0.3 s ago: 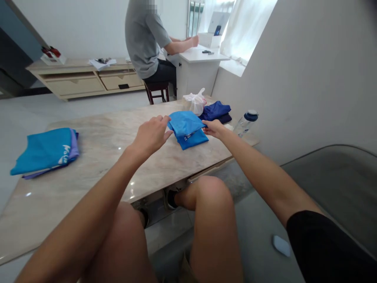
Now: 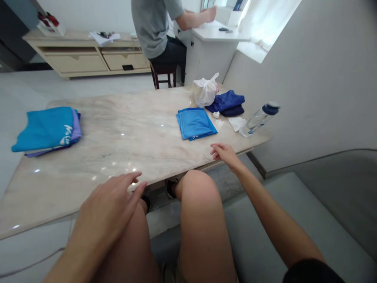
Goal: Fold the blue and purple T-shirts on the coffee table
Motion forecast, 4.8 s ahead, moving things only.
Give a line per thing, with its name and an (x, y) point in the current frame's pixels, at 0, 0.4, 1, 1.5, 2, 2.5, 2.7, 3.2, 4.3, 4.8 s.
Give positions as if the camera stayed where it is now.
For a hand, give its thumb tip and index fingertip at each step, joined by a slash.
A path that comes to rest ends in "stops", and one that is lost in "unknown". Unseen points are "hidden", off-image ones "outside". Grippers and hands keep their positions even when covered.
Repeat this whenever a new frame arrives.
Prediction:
left hand: (142, 181)/(140, 175) (129, 226)/(128, 202) (130, 278)/(115, 271) (133, 272)/(121, 260) (125, 274)/(107, 262) (126, 274)/(107, 264) (126, 275)/(106, 263) (128, 272)/(113, 251) outside outside
right hand: (211, 145)/(210, 148) (171, 235)/(184, 195) (161, 254)/(173, 227) (165, 248)/(174, 221) (164, 247)/(173, 220) (162, 250)/(172, 220) (165, 247)/(176, 217) (169, 242)/(180, 213) (174, 239)/(182, 211) (175, 241)/(183, 214)

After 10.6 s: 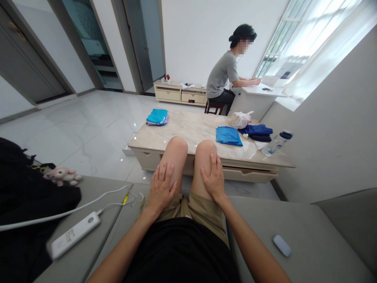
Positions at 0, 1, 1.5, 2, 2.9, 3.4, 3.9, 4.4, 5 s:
turquoise T-shirt with logos: (157, 116) (157, 116) (158, 116) (161, 114) (190, 136) (189, 142) (184, 139) (192, 138) (186, 138)
left hand: (174, 181)/(172, 165) (162, 138)/(164, 138) (149, 121)/(146, 119) (156, 115)/(155, 114) (189, 126)/(187, 125) (190, 125)/(187, 124) (186, 124)/(183, 120) (187, 134)/(184, 134) (184, 126)/(185, 128)
right hand: (202, 168)/(211, 154) (201, 153)/(208, 140) unknown

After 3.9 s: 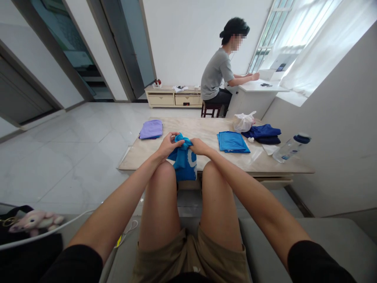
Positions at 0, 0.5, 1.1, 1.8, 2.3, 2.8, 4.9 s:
turquoise T-shirt with logos: (184, 157) (193, 153) (187, 154) (190, 147) (189, 157) (185, 152) (187, 150)
left hand: (185, 141)/(180, 135) (186, 149)/(183, 150) (182, 141)/(184, 142) (170, 135)/(172, 135) unknown
right hand: (190, 146)/(189, 148) (193, 140)/(191, 138) (188, 150)/(191, 149) (212, 133)/(208, 133) (213, 145)/(214, 146) (221, 149)/(221, 144) (196, 145)/(197, 144)

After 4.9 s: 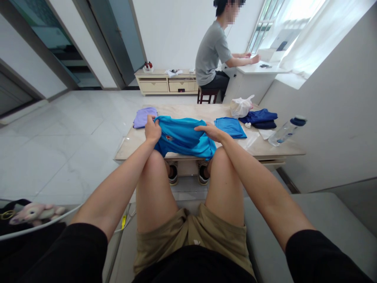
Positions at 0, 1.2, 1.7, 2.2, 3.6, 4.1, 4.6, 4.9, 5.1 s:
turquoise T-shirt with logos: (183, 137) (191, 144) (177, 137) (184, 142) (179, 112) (184, 136) (185, 149) (185, 145) (185, 146)
left hand: (157, 120)/(156, 118) (174, 152)/(167, 150) (143, 112)/(148, 119) (159, 121)/(157, 126) unknown
right hand: (193, 130)/(194, 129) (207, 121)/(210, 122) (196, 124)/(200, 126) (206, 119)/(211, 119) (279, 65)/(283, 63) (256, 107)/(254, 108) unknown

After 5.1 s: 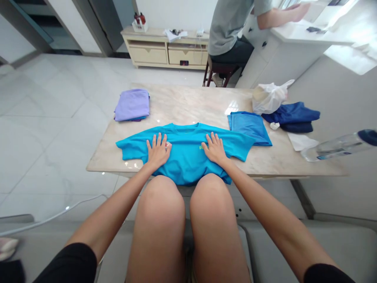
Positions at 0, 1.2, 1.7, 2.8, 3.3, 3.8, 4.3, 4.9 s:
turquoise T-shirt with logos: (186, 150) (185, 141) (173, 143) (180, 144) (185, 141) (184, 136) stops
left hand: (170, 144)/(166, 135) (168, 147)/(164, 137) (154, 144)/(149, 134) (166, 128)/(160, 119) (170, 119)/(165, 111) (164, 148)/(161, 138) (165, 144)/(162, 134) (158, 168)/(159, 155)
right hand: (203, 143)/(206, 134) (205, 153)/(208, 142) (194, 148)/(196, 138) (195, 137)/(200, 128) (205, 127)/(207, 118) (206, 150)/(210, 140) (207, 145)/(210, 135) (211, 169)/(212, 159)

